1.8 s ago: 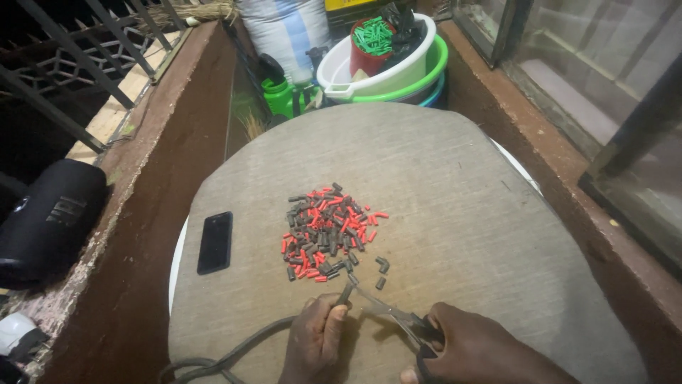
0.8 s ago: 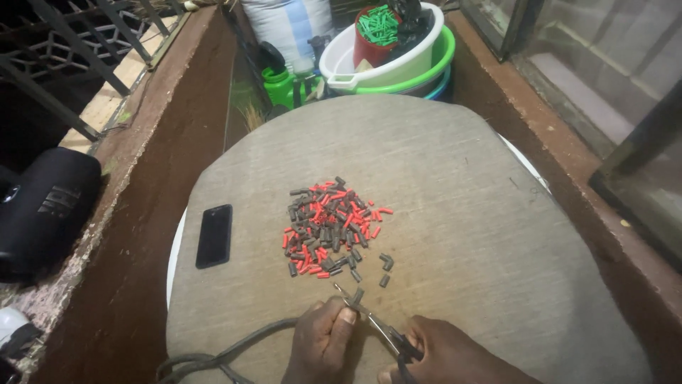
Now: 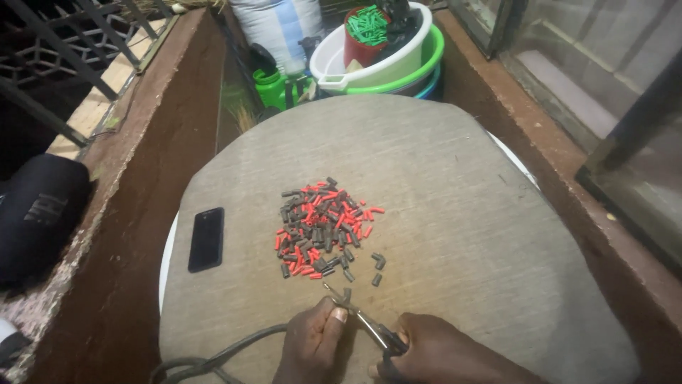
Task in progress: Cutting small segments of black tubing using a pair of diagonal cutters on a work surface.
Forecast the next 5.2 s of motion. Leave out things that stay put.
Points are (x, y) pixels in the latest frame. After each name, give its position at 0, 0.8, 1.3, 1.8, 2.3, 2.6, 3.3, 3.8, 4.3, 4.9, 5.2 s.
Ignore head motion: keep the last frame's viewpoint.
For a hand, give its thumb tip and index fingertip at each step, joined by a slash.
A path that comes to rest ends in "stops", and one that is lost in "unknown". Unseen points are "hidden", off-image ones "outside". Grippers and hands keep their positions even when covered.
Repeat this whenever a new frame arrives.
black-handled metal scissors: (375, 330) (409, 326) (387, 323) (374, 331) (381, 339) (381, 341) (394, 338) (401, 336) (382, 324) (382, 330) (380, 331)
long black tubing: (237, 347) (239, 350) (243, 351) (233, 352) (236, 352) (236, 352) (237, 358) (237, 362) (237, 365) (241, 360) (241, 357)
left hand: (342, 309)/(337, 335) (339, 306)/(346, 285) (347, 313)/(359, 317) (335, 308)/(340, 327) (342, 314)/(338, 338) (347, 317)/(339, 335) (340, 314)/(349, 298) (331, 316)/(337, 300) (341, 317)/(353, 311) (341, 307)/(351, 301) (344, 311)/(353, 315)
right hand: (375, 370)/(411, 353) (408, 379)/(435, 352) (389, 381)/(411, 352) (369, 376)/(392, 352) (382, 383)/(412, 362) (377, 376)/(407, 361) unknown

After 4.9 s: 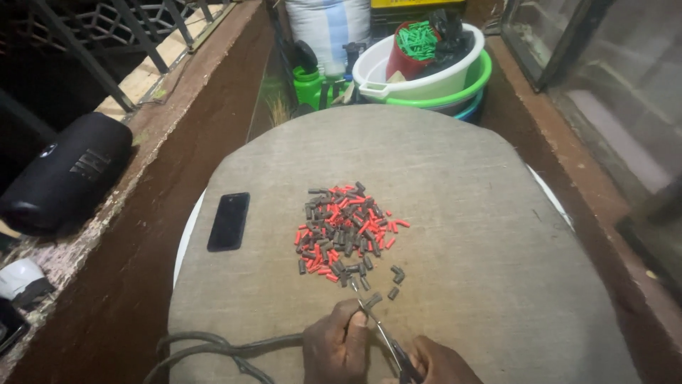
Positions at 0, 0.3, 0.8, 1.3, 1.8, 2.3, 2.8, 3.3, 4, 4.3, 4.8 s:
black-handled metal scissors: (391, 345) (390, 345) (391, 345) (395, 349) (396, 350) (400, 354) (401, 358) (403, 356) (419, 345) (422, 346) (406, 343)
long black tubing: (252, 348) (252, 345) (249, 348) (249, 347) (247, 349) (247, 347) (235, 352) (236, 355) (246, 359) (251, 355) (252, 341)
left hand: (359, 314)/(367, 309) (361, 318)/(368, 323) (358, 315)/(360, 324) (362, 322)/(365, 331) (361, 320)/(363, 334) (365, 324)/(364, 339) (366, 331)/(361, 345) (365, 331)/(362, 341) (367, 337)/(377, 318) (361, 325)/(362, 305) (368, 326)/(369, 330)
right hand: (384, 378)/(416, 367) outside/(412, 371) (379, 383)/(408, 370) outside/(418, 383) outside/(419, 379) outside/(424, 383) outside outside/(424, 383) outside/(446, 382) outside/(456, 379) outside/(429, 375)

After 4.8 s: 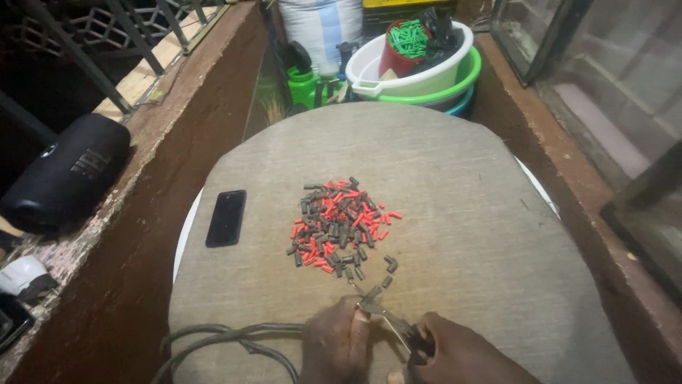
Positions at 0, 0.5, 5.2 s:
long black tubing: (252, 329) (254, 321) (242, 343)
left hand: (362, 311)/(364, 316) (359, 308)/(365, 310) (347, 297)/(338, 285)

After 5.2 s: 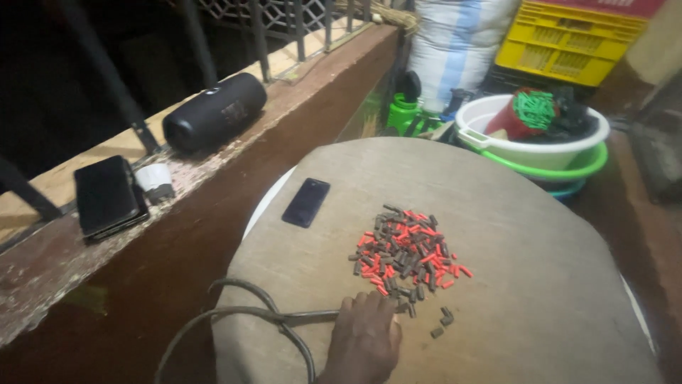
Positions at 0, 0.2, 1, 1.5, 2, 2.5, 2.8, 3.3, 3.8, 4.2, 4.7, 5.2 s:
black-handled metal scissors: hidden hidden outside (455, 371) (439, 363) (446, 359) (440, 359) (432, 362) (436, 366) (432, 358) (425, 376) (454, 370)
long black tubing: (288, 318) (292, 315) (332, 308) (303, 320) (303, 314) (296, 314) (291, 314) (296, 316) (289, 312) (405, 316) (409, 327) (241, 311)
left hand: (397, 325)/(393, 309) (400, 326)/(405, 308) (435, 316)/(443, 310) (409, 317)/(420, 304) (422, 325)/(437, 312) (416, 327)/(429, 317) (413, 329)/(418, 323) (416, 331)/(419, 329) (414, 335)/(418, 336) (400, 326)/(401, 329) (400, 333)/(417, 328) (312, 261)/(311, 263)

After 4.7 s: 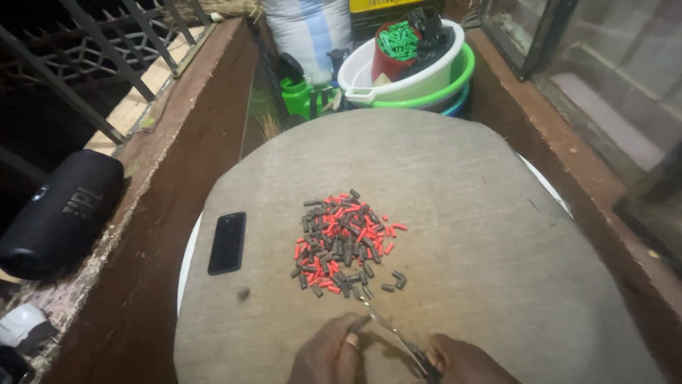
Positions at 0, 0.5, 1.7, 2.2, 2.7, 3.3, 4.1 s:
black-handled metal scissors: (407, 345) (426, 326) (391, 339) (394, 345) (398, 351) (388, 346) (404, 352)
long black tubing: (359, 323) outside outside outside outside outside outside
left hand: (351, 335)/(368, 318) (248, 309)/(250, 309) (352, 323)/(365, 325) (358, 327)/(368, 337) (360, 325)/(365, 336) (351, 317)/(356, 335) (338, 328)/(353, 313)
right hand: outside/(426, 355) (423, 378)/(441, 373) (401, 378)/(414, 366) (390, 379)/(409, 375) outside (380, 373)/(408, 372) outside

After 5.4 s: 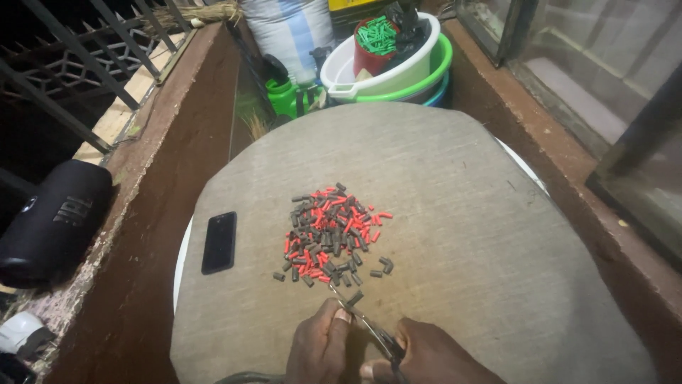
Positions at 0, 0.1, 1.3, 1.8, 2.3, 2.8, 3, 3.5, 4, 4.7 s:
black-handled metal scissors: (377, 334) (376, 331) (385, 328) (379, 327) (373, 332) (376, 335) (380, 342) (397, 342) (379, 328) (379, 329)
left hand: (343, 311)/(344, 334) (341, 312)/(341, 337) (337, 311)/(353, 299) (343, 312)/(351, 324) (344, 317)/(352, 338) (342, 313)/(344, 336) (336, 311)/(335, 335) (331, 311)/(343, 289) (347, 319)/(358, 318) (350, 319)/(351, 335)
right hand: (361, 368)/(389, 361) (358, 371)/(392, 353) (380, 372)/(409, 352) (360, 370)/(396, 350) (373, 373)/(400, 357) (372, 367)/(403, 361) (374, 376)/(410, 364) outside/(424, 369) outside/(393, 348) (363, 381)/(403, 353)

